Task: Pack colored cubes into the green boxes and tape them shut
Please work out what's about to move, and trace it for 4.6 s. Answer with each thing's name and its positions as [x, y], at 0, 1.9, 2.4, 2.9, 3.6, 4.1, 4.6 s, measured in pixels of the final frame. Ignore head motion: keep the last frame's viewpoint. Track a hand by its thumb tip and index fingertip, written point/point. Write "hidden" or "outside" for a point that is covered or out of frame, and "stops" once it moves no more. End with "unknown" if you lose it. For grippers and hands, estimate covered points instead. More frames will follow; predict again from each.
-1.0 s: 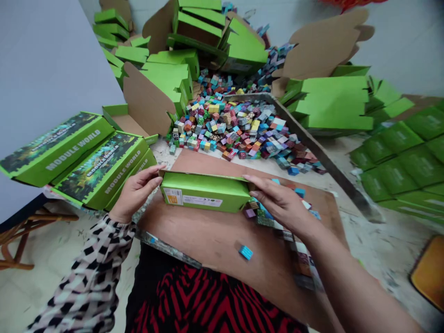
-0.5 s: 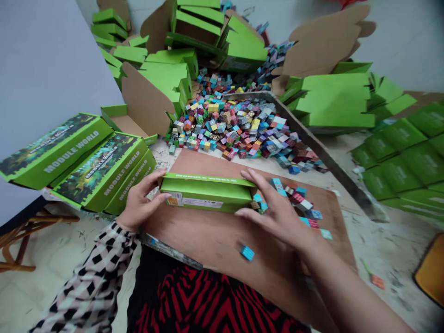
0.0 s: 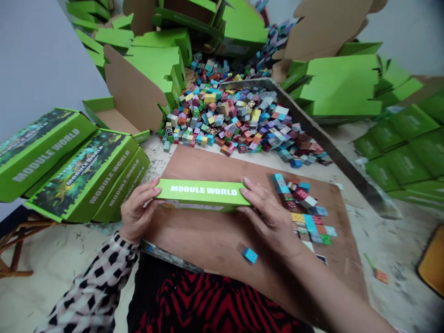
green printed Module World box: [202, 194] hidden hidden [210, 191] stops
strip of clear tape: hidden outside outside outside [212, 211] [213, 204] [217, 209]
right hand: [242, 207]/[241, 189] outside outside outside [216, 210]/[212, 218] [213, 201]/[210, 217] [223, 219]/[216, 214]

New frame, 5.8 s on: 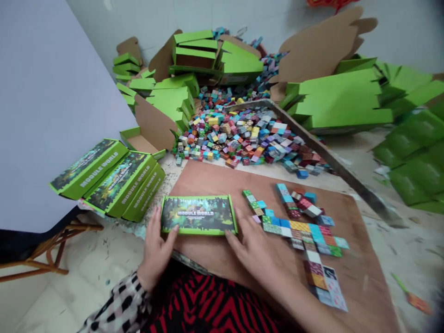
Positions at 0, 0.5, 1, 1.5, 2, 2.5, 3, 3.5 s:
green printed Module World box: [199, 215] [148, 182] [117, 177] [117, 179] [113, 182] stops
green box with brown cardboard interior: [150, 131] [150, 131] [150, 131] [150, 131] [150, 131] [151, 134] [159, 117] [197, 113]
left hand: [177, 228]/[169, 209] [119, 222]/[90, 205] [107, 212]/[73, 208] [95, 209]/[96, 193] [83, 206]/[84, 185] [112, 209]/[95, 204] [116, 218]/[99, 212] [162, 201]/[175, 198]
right hand: [230, 230]/[228, 207] [182, 191]/[189, 159] [138, 159]/[138, 145] [157, 162]/[156, 160] [155, 168]/[158, 168] [167, 145]/[169, 147] [180, 121]/[181, 124] [236, 112]/[238, 118]

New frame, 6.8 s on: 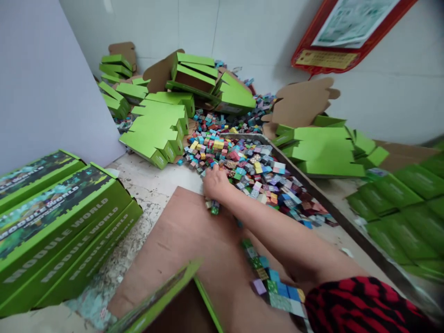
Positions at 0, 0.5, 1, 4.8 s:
green box with brown cardboard interior: hidden hidden [119, 260] [167, 231]
short row of green and pale cubes: [212, 204] [215, 216] [191, 232] hidden
right hand: [207, 186]/[206, 184] [222, 203]/[221, 198] [226, 223]/[220, 222] [259, 165]/[266, 148]

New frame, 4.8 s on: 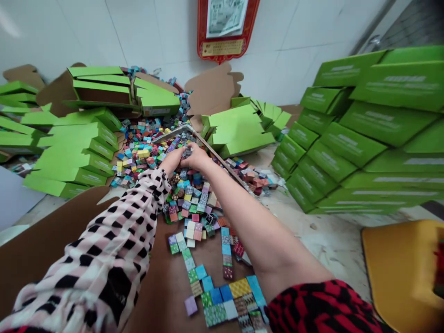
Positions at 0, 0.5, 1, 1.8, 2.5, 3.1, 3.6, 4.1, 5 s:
bunch of purple and blue patterned cubes: [186, 154] [191, 212] outside outside outside outside outside outside outside
left hand: [185, 146]/[187, 151] [182, 200]/[188, 208] [143, 325]/[151, 293] outside/[140, 326] outside/[136, 332] outside/[129, 316] outside outside outside/[136, 327]
right hand: [178, 166]/[185, 146] [177, 232]/[184, 193] outside/[137, 303] outside/[155, 295] outside/[151, 311] outside outside outside outside

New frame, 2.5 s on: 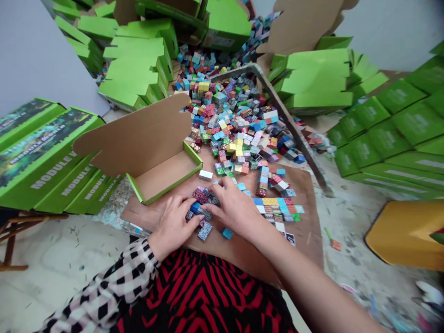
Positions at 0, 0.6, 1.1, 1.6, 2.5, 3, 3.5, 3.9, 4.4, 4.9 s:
left hand: [199, 215]/[196, 200] [196, 218]/[194, 190] [189, 223]/[197, 201] [187, 221]/[199, 200] [192, 225]/[198, 197] [200, 229]/[201, 196] [196, 229]/[197, 192] [192, 227]/[193, 193] [192, 204]/[194, 195] [191, 199]/[197, 189]
right hand: [203, 203]/[208, 192] [215, 216]/[210, 208] [214, 214]/[208, 206] [205, 233]/[210, 226] [213, 232]/[201, 223] [213, 218]/[217, 204] [210, 195]/[205, 195] [208, 193]/[204, 192] [212, 195]/[207, 192] [213, 183]/[212, 178]

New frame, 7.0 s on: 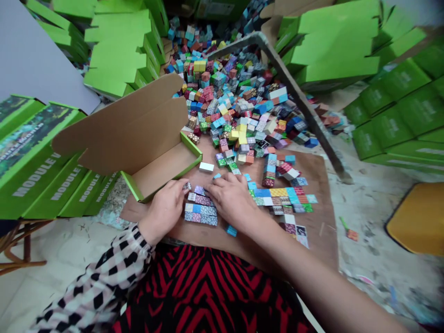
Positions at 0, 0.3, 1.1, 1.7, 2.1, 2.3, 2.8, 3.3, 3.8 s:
left hand: [184, 189]/[190, 181] [188, 190]/[193, 182] [190, 193]/[198, 190] [203, 224]/[201, 189] [202, 233]/[201, 193] [203, 234]/[202, 190] [195, 234]/[193, 189] [192, 233]/[191, 188] [188, 228]/[188, 192]
right hand: [208, 192]/[206, 193] [207, 191]/[207, 192] [216, 196]/[213, 198] [218, 202]/[217, 208] [224, 207]/[223, 209] [231, 232]/[232, 231] [230, 213]/[224, 206] [222, 199]/[218, 195] [208, 203]/[203, 203]

